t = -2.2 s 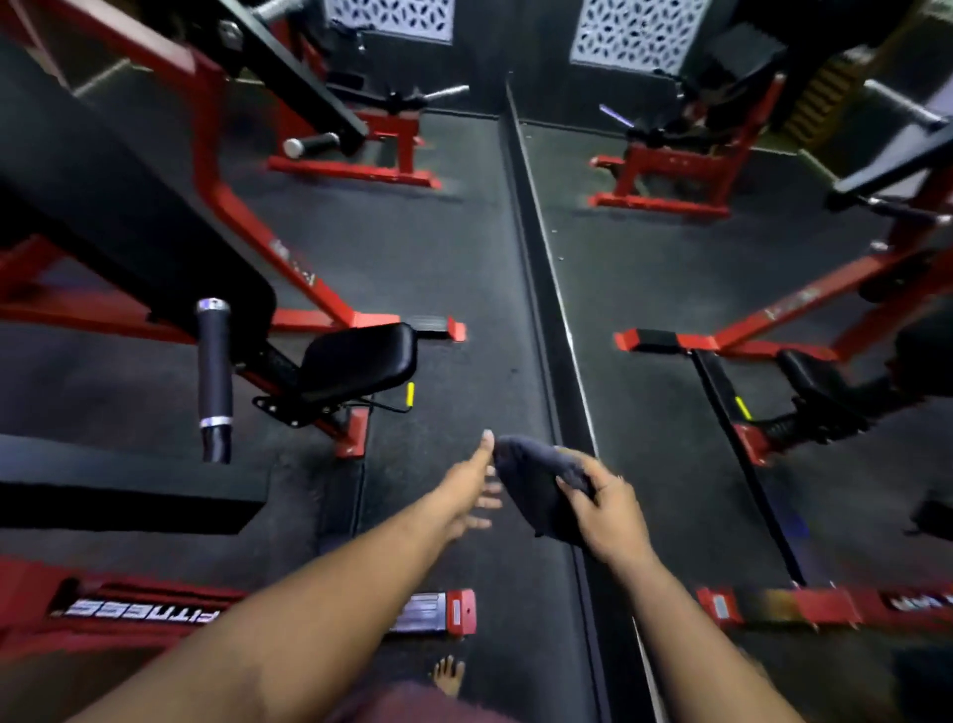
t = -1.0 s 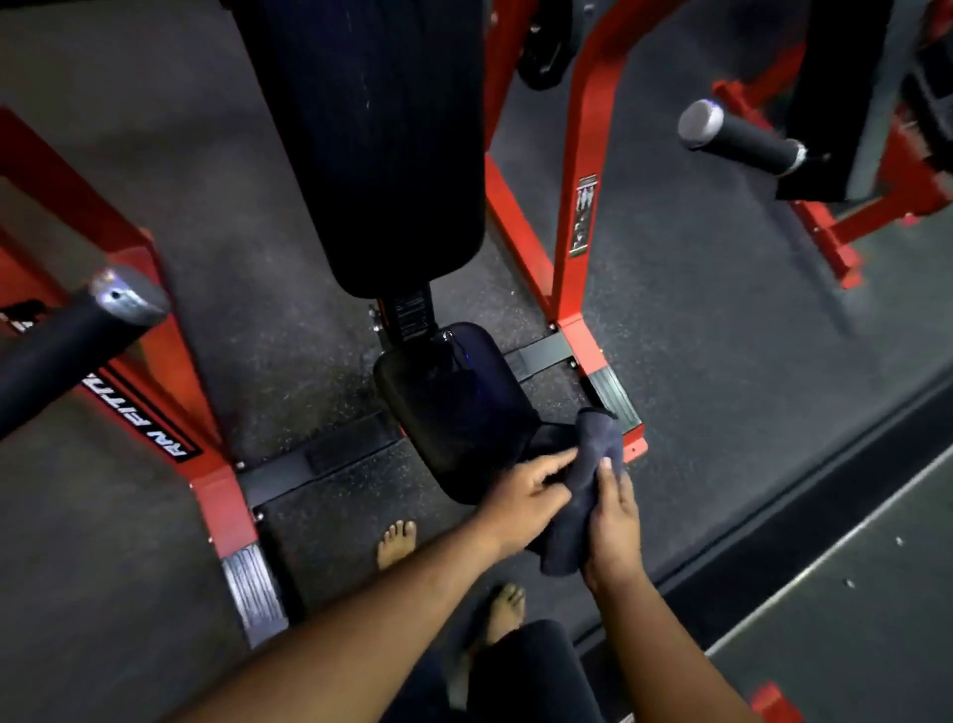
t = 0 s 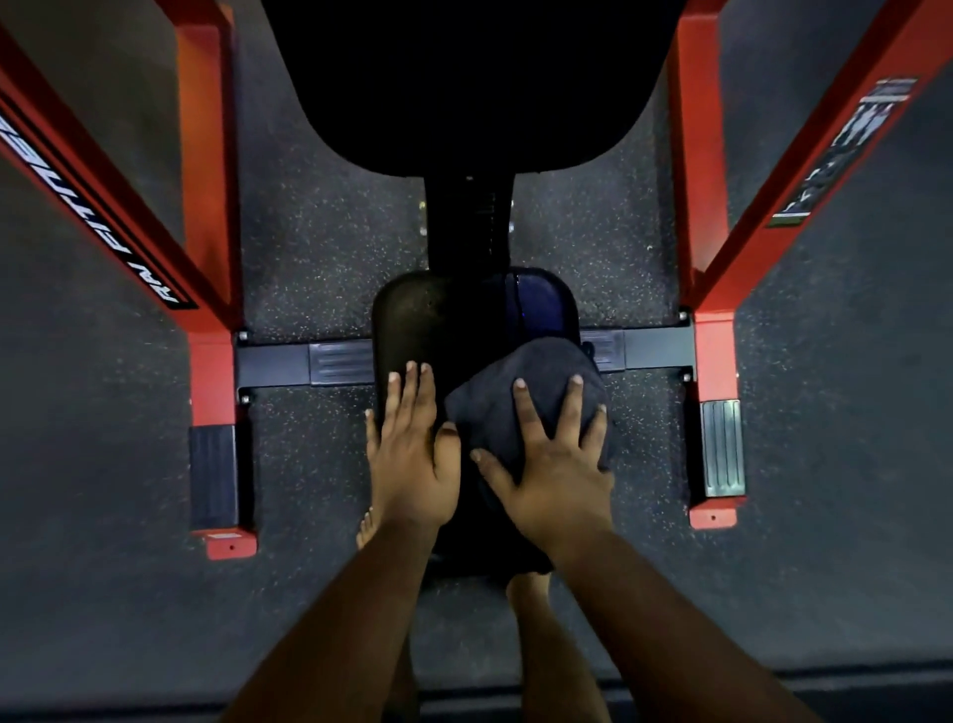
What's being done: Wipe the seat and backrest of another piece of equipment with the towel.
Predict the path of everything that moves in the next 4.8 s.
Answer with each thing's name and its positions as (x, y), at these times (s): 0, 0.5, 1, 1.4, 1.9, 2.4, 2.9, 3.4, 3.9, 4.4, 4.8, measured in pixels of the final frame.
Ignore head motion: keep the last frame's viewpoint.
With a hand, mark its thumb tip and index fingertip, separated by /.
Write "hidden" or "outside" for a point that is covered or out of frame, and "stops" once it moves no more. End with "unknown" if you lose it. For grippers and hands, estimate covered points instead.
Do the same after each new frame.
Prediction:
dark gray towel: (529, 405) (534, 369) (535, 346) (451, 314) (520, 312) (477, 318) (467, 445) (528, 420) (529, 359) (523, 328) (549, 333)
left hand: (441, 427)/(420, 367) (448, 422)/(424, 367) (448, 419)/(420, 368) (448, 423)/(409, 368) (450, 424)/(409, 362) (402, 426)/(365, 369) (331, 463)/(326, 408) (428, 410)/(397, 358) (440, 400)/(410, 352) (441, 402)/(405, 350) (437, 401)/(397, 351)
right hand: (475, 453)/(523, 381) (514, 416)/(529, 359) (508, 384)/(516, 331) (407, 333)/(389, 294) (456, 306)/(458, 264) (409, 321)/(412, 273) (392, 487)/(398, 401) (474, 421)/(497, 356) (502, 344)/(524, 299) (472, 312)/(484, 269) (515, 328)/(524, 287)

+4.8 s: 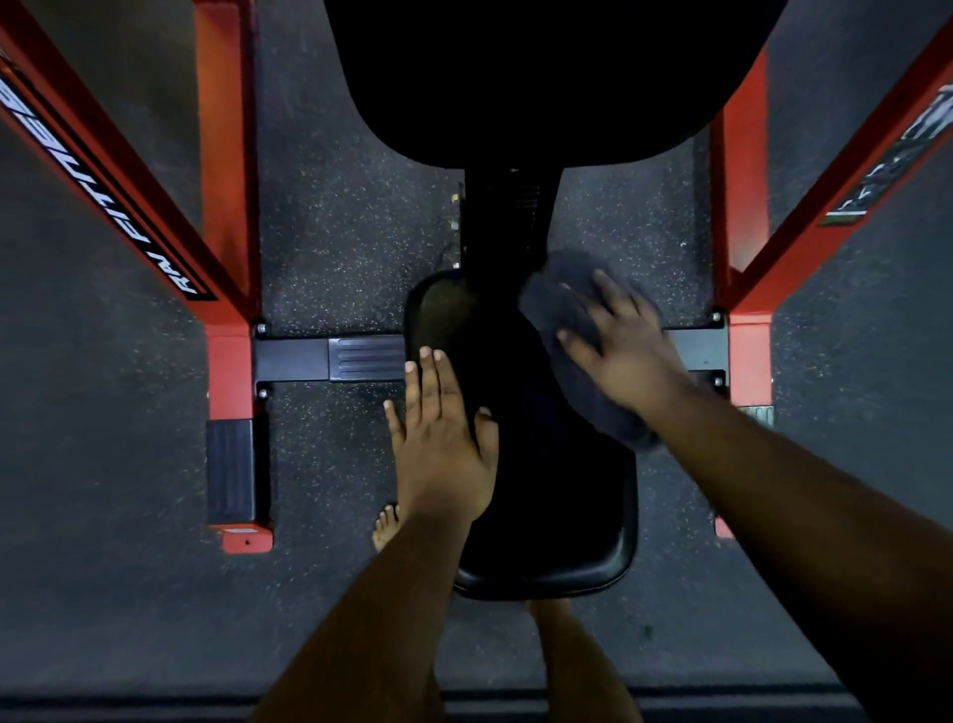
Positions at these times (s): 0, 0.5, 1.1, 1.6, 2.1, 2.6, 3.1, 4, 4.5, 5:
dark gray towel: (596, 340) (577, 368) (574, 410) (584, 437) (581, 464) (495, 449) (621, 585) hidden hidden hidden
left hand: (477, 412)/(434, 356) (478, 413)/(433, 356) (472, 410)/(418, 355) (479, 409)/(433, 354) (470, 407)/(426, 351) (353, 431)/(340, 383) (522, 585)/(464, 491) unknown
right hand: (561, 335)/(569, 289) (521, 380)/(531, 319) (522, 435)/(515, 371) (543, 441)/(563, 380) (532, 475)/(553, 412) (415, 500)/(407, 434) (615, 564)/(636, 494) unknown

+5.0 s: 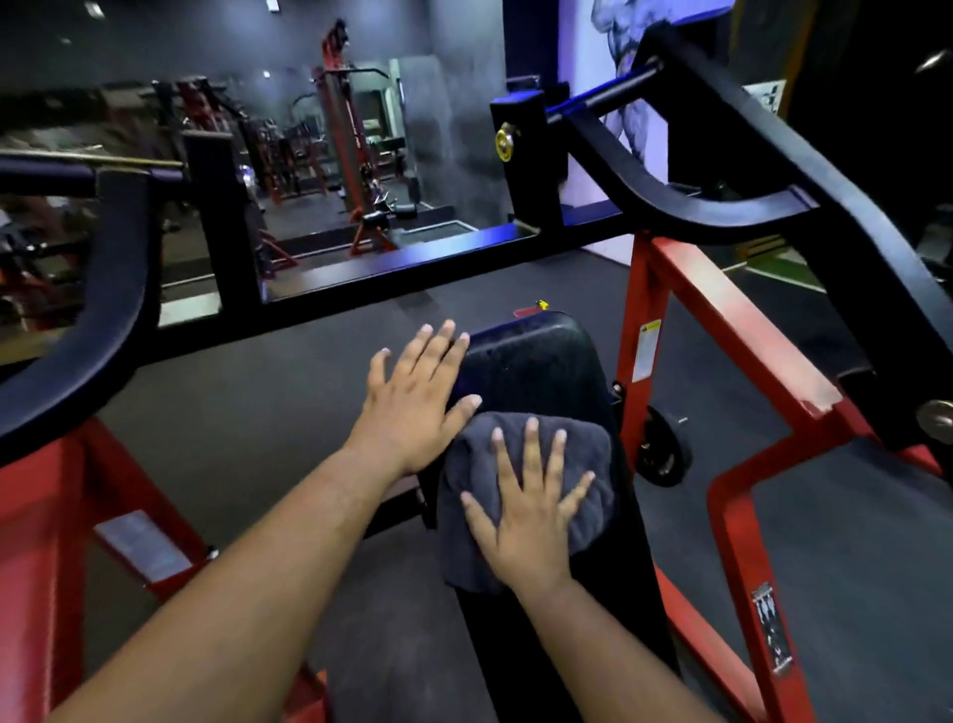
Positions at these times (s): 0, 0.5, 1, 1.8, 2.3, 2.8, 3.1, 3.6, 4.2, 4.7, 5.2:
dark gray towel: (524, 489) (551, 443) (522, 373) (475, 415) (511, 465) (566, 465) (545, 400) (508, 506) (578, 466) (498, 525) (516, 563)
left hand: (473, 391)/(458, 334) (460, 388)/(444, 328) (469, 384)/(419, 317) (421, 368)/(387, 302) (423, 394)/(402, 327) (485, 429)/(454, 339) (483, 421)/(455, 338) (475, 401)/(442, 326) (486, 425)/(457, 338) (480, 415)/(453, 334) (486, 421)/(459, 338)
right hand: (468, 492)/(502, 431) (515, 442)/(544, 380) (477, 373)/(476, 309) (428, 441)/(419, 373) (495, 488)/(472, 436) (545, 476)/(546, 410) (521, 404)/(546, 349) (475, 528)/(486, 464) (566, 464)/(609, 417) (454, 548)/(479, 482) (488, 586)/(500, 522)

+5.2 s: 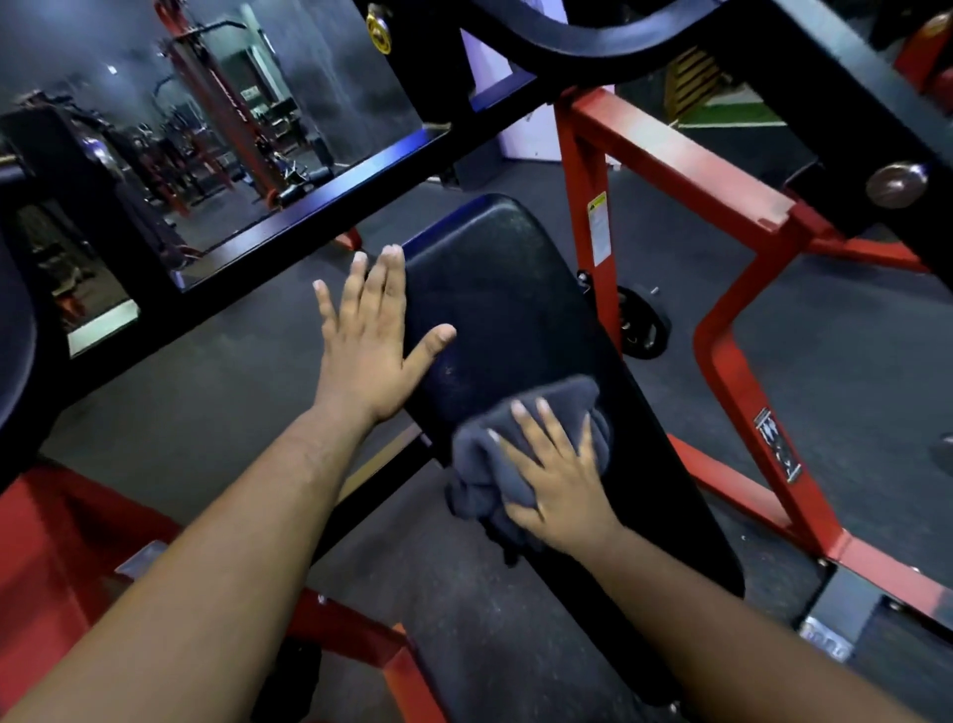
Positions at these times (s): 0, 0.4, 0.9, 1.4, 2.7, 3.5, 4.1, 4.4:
dark gray towel: (524, 455) (531, 334) (572, 371) (573, 407) (702, 536) (697, 543) (717, 601) (671, 622)
left hand: (446, 323)/(391, 250) (489, 384)/(464, 293) (521, 415)/(513, 325) (528, 421)/(525, 324) (601, 517)/(619, 438) (602, 511)/(619, 434) (606, 514)/(621, 436) (610, 517)/(624, 437)
right hand: (505, 485)/(497, 422) (497, 342)/(506, 281) (523, 377)/(561, 327) (521, 400)/(566, 364) (681, 526)/(723, 520) (663, 516)/(711, 509) (702, 581)/(744, 591) (638, 614)/(690, 617)

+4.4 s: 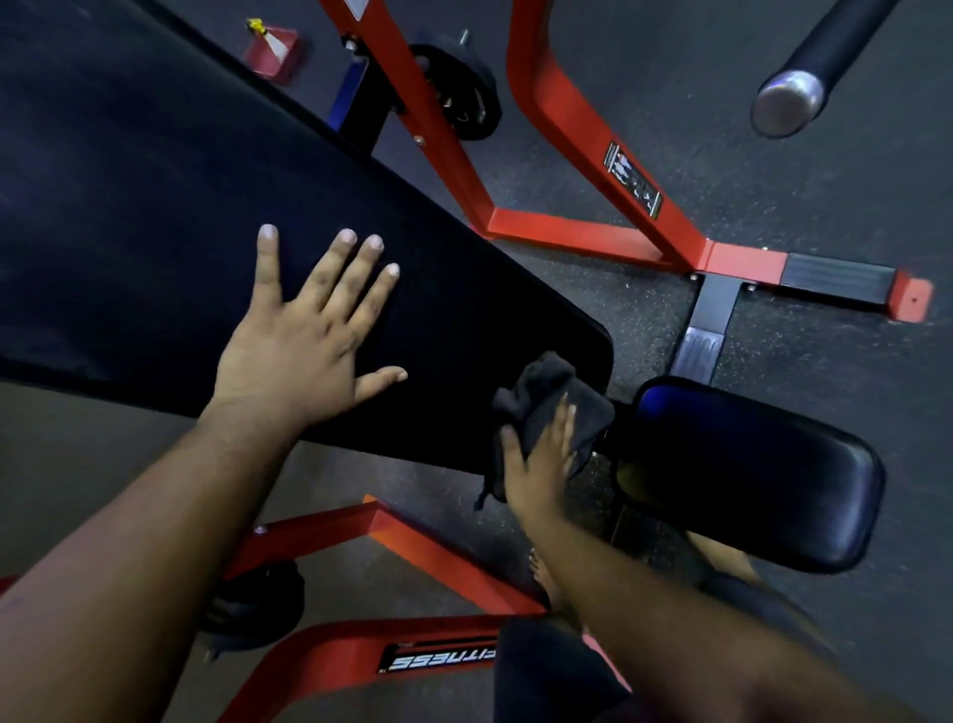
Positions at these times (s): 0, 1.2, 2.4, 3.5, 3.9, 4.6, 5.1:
dark gray towel: (545, 417) (537, 325) (131, 106) (269, 367) (515, 422) (894, 649) outside
left hand: (411, 368)/(395, 259) (362, 346)/(333, 244) (154, 374)/outside (338, 482)/(230, 456) (515, 538)/(431, 496) (835, 576)/(829, 548) outside
right hand: (511, 428)/(563, 403) (510, 318)/(561, 302) (114, 176)/(25, 20) (309, 429)/(226, 393) (535, 443)/(490, 441) outside/(838, 447) outside

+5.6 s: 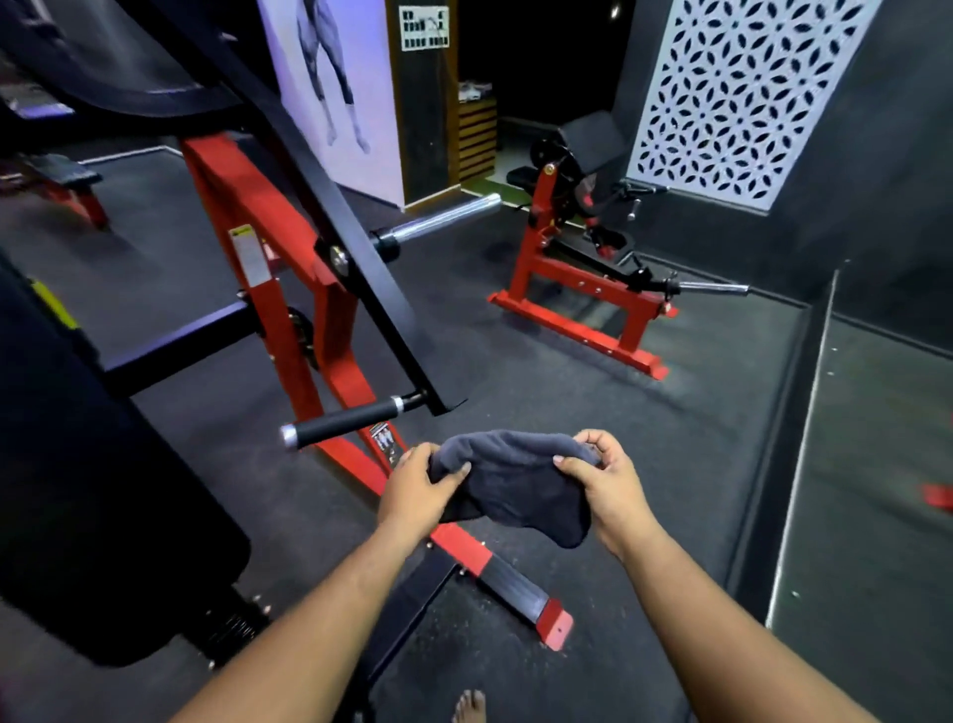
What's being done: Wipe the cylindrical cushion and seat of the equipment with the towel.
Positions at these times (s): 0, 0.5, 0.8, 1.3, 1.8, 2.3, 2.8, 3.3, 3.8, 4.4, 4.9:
dark gray towel: (514, 480) (615, 386) (634, 354) (639, 269) (607, 214) (584, 174) (531, 131) (500, 117) (531, 117) (558, 127) (574, 127)
left hand: (464, 466)/(443, 468) (590, 362)/(592, 372) (625, 319)/(616, 328) (650, 246)/(635, 248) (591, 192)/(587, 198) (568, 170)/(563, 164) (517, 110)/(514, 117) (493, 104)/(490, 104) (526, 104)/(526, 104) (551, 120)/(551, 128) (569, 119)/(570, 122)
right hand: (556, 464)/(570, 451) (637, 360)/(651, 350) (667, 365)/(687, 367) (646, 287)/(645, 275) (622, 218)/(630, 213) (596, 161)/(606, 155) (545, 112)/(550, 118) (513, 110)/(521, 107) (545, 111)/(553, 110) (554, 119)/(572, 126) (570, 122)/(584, 123)

